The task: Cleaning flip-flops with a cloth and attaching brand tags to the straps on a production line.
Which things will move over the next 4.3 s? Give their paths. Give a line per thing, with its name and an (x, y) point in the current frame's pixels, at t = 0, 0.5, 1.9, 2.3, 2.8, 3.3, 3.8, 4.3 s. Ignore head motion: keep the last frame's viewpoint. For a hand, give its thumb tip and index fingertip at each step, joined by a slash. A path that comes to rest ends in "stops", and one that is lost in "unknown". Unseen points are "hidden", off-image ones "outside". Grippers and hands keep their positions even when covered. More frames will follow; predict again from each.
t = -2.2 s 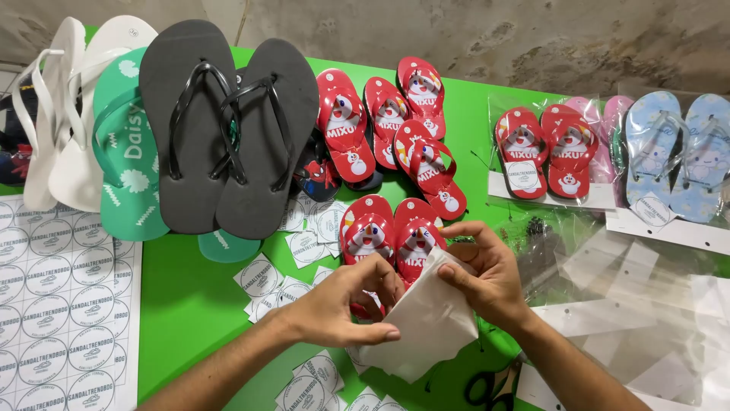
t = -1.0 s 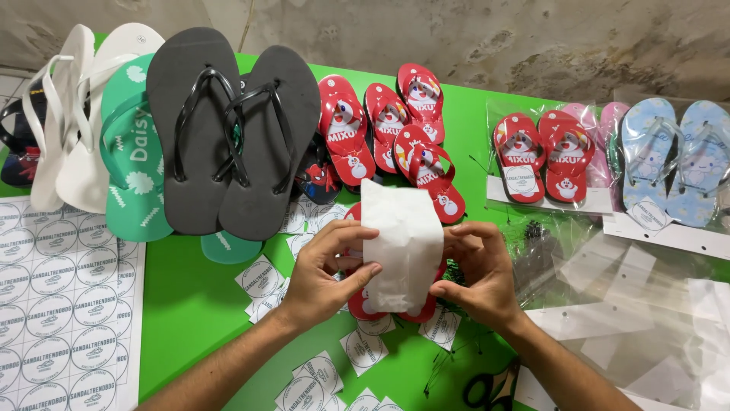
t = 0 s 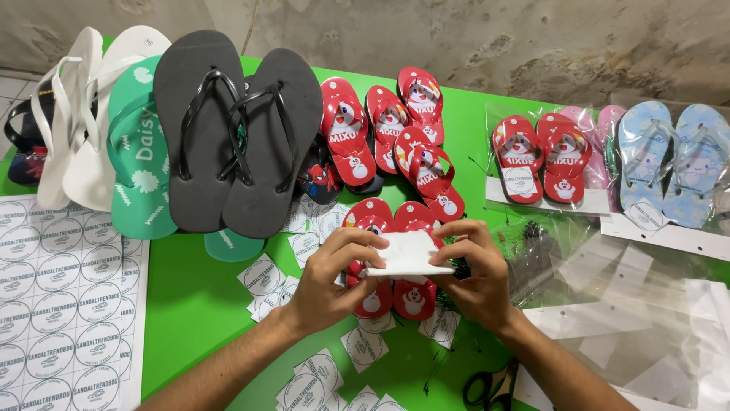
white wiping cloth: (407, 255) (414, 260) (408, 286) (406, 284) (413, 290) (410, 282) (369, 301) (373, 293)
left hand: (386, 270)/(384, 266) (384, 273)/(379, 249) (383, 273)/(382, 251) (388, 279)/(391, 276) (399, 303)/(403, 288) (395, 289)/(391, 271) (355, 240)/(355, 228) (351, 241)/(355, 236)
right hand: (421, 264)/(433, 262) (433, 264)/(441, 247) (415, 294)/(410, 276) (418, 293)/(414, 287) (415, 296)/(418, 276) (416, 289)/(411, 273) (383, 317)/(369, 304) (385, 321)/(370, 299)

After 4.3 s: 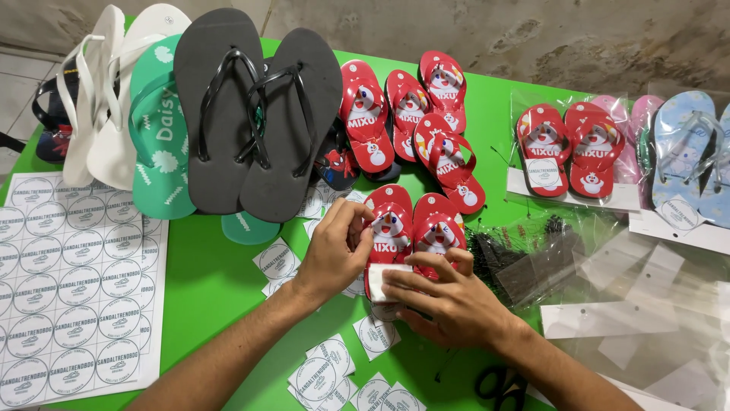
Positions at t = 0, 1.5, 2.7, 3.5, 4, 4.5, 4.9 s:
white wiping cloth: (388, 282) (388, 247) (391, 238) (394, 239) (389, 243) (386, 247) (384, 288)
right hand: (400, 311)/(385, 288) (390, 306)/(382, 252) (391, 300)/(383, 246) (391, 296)/(382, 246) (391, 297)/(384, 249) (390, 295)/(384, 259) (399, 320)/(385, 300)

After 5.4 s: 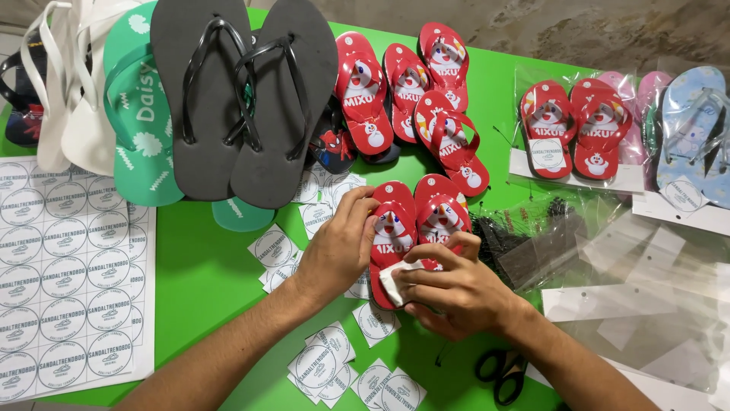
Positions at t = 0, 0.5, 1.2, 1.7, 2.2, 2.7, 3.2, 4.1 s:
white wiping cloth: (396, 281) (383, 281) (391, 239) (401, 226) (371, 211) (376, 210) (394, 233) (391, 249)
small red Mixue flip-flop: (391, 245) (392, 246) (393, 247) (396, 248) (395, 255) stops
left hand: (375, 218)/(377, 205) (373, 219)/(377, 204) (376, 217)/(378, 210) (384, 224)/(387, 206) (390, 231)/(399, 207) (396, 235)/(400, 207) (386, 230)/(388, 198) (385, 232)/(388, 204)
right hand: (408, 302)/(406, 296) (399, 307)/(386, 297) (400, 282)/(391, 254) (383, 300)/(383, 237) (378, 297)/(384, 239) (375, 297)/(392, 244) (384, 294)/(385, 250) (399, 269)/(397, 262)

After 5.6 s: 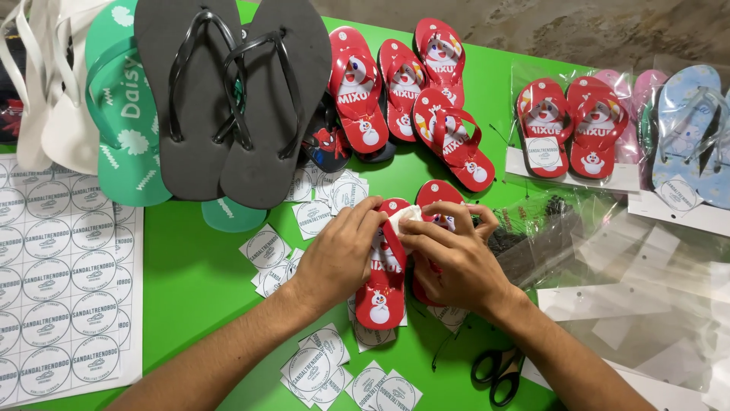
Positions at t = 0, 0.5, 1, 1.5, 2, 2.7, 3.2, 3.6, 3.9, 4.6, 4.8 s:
white wiping cloth: (405, 220) (405, 213) (407, 222) (406, 224) (408, 227) (411, 226) (409, 229) (411, 230) (407, 239) (452, 205) (458, 201)
right hand: (419, 251)/(401, 241) (412, 240)/(400, 233) (417, 246)/(406, 244) (417, 249)/(410, 251) (419, 250)/(409, 254) (427, 240)/(414, 247) (424, 247)/(415, 254) (427, 246)/(417, 251) (419, 265)/(415, 272) (473, 199)/(457, 197) (481, 192)/(469, 187)

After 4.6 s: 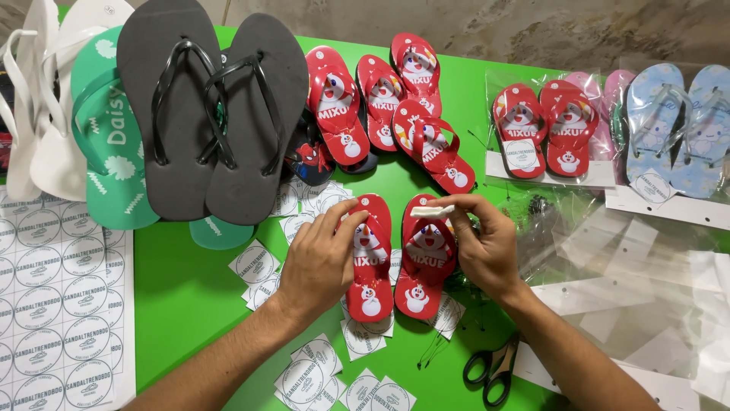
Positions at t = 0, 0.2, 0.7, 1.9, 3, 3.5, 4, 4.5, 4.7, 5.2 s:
white wiping cloth: (431, 211) (437, 207) (423, 216) hidden (410, 234) (406, 244) (410, 234) (400, 240) (399, 255) (441, 210)
left hand: (346, 235)/(365, 214) (362, 238)/(366, 213) (399, 294)/(401, 263) (397, 299)/(398, 279) (410, 301)/(392, 279) (410, 312)/(394, 279) stops
right hand: (451, 204)/(435, 203) (459, 197)/(447, 192) (445, 208)/(432, 206) (416, 251)/(406, 252) (424, 270)/(402, 253) (429, 272)/(402, 259) (422, 266)/(394, 244) (415, 259)/(399, 246) (411, 262)/(401, 260) (460, 210)/(445, 210)

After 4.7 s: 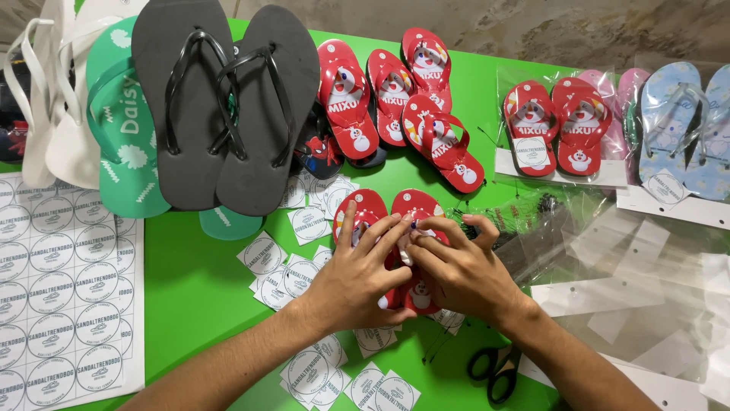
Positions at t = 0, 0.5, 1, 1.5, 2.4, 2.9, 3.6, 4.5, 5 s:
white wiping cloth: (406, 250) (450, 206) (424, 203) (433, 204) (428, 202) (415, 200) (418, 199) (444, 203) (433, 215)
right hand: (418, 257)/(408, 255) (468, 207)/(454, 206) (440, 209)/(423, 205) (447, 214)/(432, 216) (436, 215)/(431, 211) (433, 210)/(414, 208) (433, 211)/(421, 209) (449, 214)/(446, 214) (445, 227)/(437, 228)

